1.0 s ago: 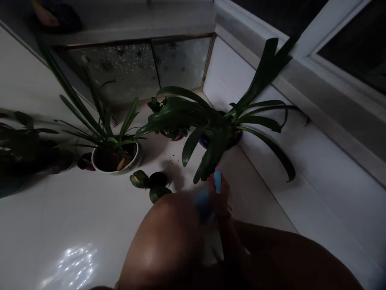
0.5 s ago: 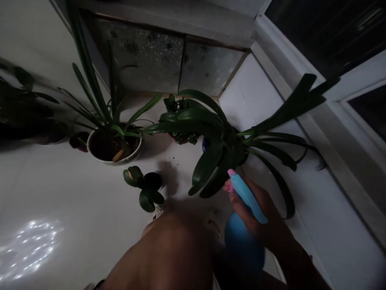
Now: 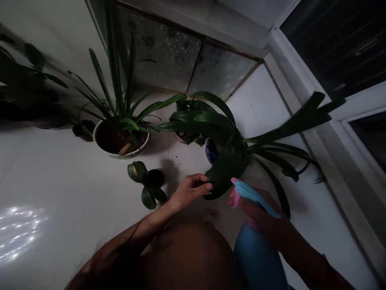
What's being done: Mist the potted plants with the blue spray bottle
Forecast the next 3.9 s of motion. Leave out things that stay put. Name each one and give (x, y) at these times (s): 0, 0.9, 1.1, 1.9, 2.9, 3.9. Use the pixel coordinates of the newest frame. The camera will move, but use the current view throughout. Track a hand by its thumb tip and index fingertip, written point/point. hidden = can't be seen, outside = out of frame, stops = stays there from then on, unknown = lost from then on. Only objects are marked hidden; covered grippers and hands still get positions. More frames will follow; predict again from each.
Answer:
blue spray bottle with pink trigger: (256, 246) (259, 246) (259, 241) (261, 221) (234, 195) (246, 239)
left hand: (216, 186)/(208, 186) (207, 194)/(204, 198) (206, 194)/(203, 198) (204, 198)/(203, 201) (196, 177)/(193, 184) (197, 175)/(198, 178)
right hand: (234, 194)/(235, 207) (238, 198)/(241, 211) (244, 191)/(244, 201) (249, 176)/(250, 184) (231, 153)/(229, 160) (231, 196)/(230, 201)

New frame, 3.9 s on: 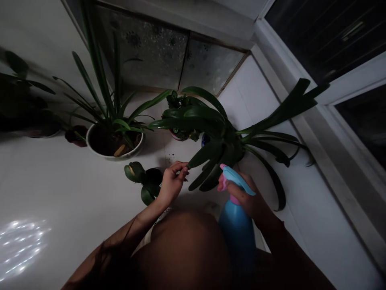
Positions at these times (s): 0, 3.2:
blue spray bottle with pink trigger: (236, 220) (251, 201)
right hand: (221, 182)/(221, 188) (257, 176)/(254, 168)

